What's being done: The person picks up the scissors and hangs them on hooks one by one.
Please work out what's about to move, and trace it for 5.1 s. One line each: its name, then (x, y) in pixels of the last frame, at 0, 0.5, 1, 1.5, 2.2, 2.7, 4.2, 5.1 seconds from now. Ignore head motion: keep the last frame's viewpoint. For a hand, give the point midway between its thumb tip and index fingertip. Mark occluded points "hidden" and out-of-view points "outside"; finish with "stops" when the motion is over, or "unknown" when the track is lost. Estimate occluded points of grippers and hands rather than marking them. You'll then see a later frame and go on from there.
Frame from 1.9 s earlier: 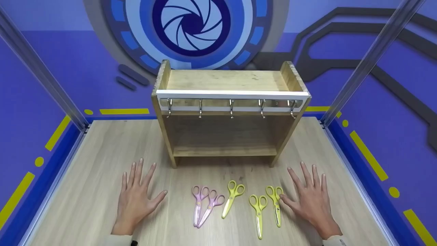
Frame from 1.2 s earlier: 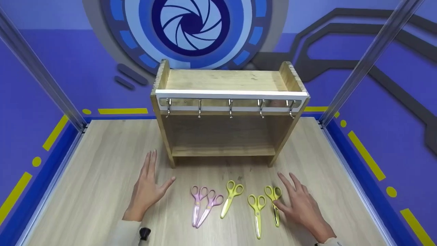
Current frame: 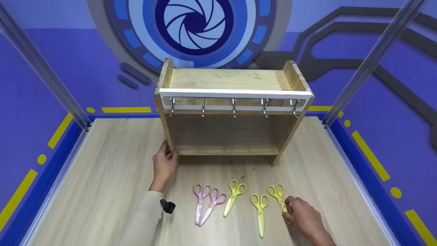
yellow scissors: (280, 200) (281, 198) (283, 197) (285, 194) (294, 178) (296, 163) (293, 131) (289, 129)
right hand: (286, 211) (289, 210) (290, 210) (294, 207) (302, 188) (306, 173) (298, 143) (293, 141)

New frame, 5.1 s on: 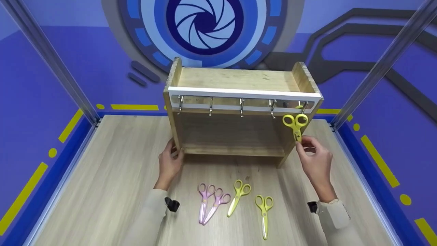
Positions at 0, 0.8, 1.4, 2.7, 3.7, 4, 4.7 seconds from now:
yellow scissors: (264, 213) (264, 213) (264, 213) (264, 213) (270, 209) (271, 209) (272, 198)
right hand: (300, 143) (299, 143) (297, 144) (270, 190) (276, 211) (282, 213) (281, 206)

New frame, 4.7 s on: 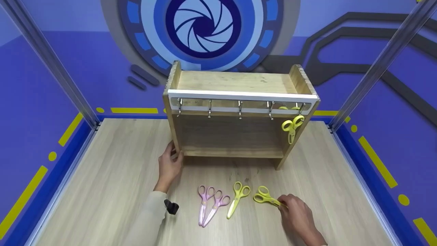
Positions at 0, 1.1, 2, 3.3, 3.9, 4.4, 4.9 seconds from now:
yellow scissors: (271, 200) (284, 153) (273, 135) (265, 130) stops
right hand: (281, 208) (294, 162) (280, 148) (269, 143) (268, 143) (269, 143) (260, 165)

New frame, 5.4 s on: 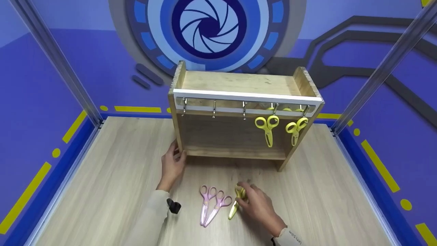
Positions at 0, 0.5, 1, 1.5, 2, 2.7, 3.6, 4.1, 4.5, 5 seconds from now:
yellow scissors: (238, 200) (237, 199) (243, 197) (246, 195) (247, 194) (248, 193) (250, 148) (248, 134) (246, 133) (242, 130)
right hand: (240, 194) (235, 206) (246, 202) (256, 202) (256, 200) (259, 198) (261, 157) (256, 146) (254, 147) (248, 145)

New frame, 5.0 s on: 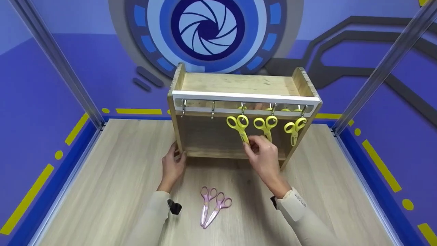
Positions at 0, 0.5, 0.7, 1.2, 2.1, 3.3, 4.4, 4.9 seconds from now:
pink scissors: (218, 208) (218, 208) (218, 208) (218, 208) (218, 208) (218, 208) (236, 204) (235, 200)
right hand: (247, 145) (245, 144) (245, 144) (245, 144) (240, 167) (215, 216) (248, 206) (249, 203)

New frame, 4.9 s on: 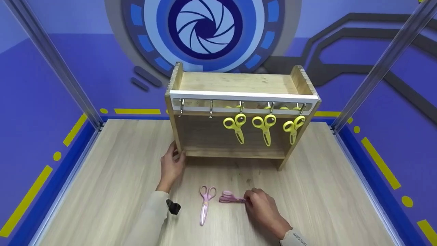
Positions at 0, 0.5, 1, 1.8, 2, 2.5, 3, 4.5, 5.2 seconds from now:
pink scissors: (235, 199) (235, 199) (235, 198) (233, 181) (229, 170) (218, 147) (213, 133) (211, 130) (210, 130)
right hand: (249, 202) (248, 202) (248, 202) (248, 184) (245, 174) (230, 156) (223, 147) (217, 144) (217, 144)

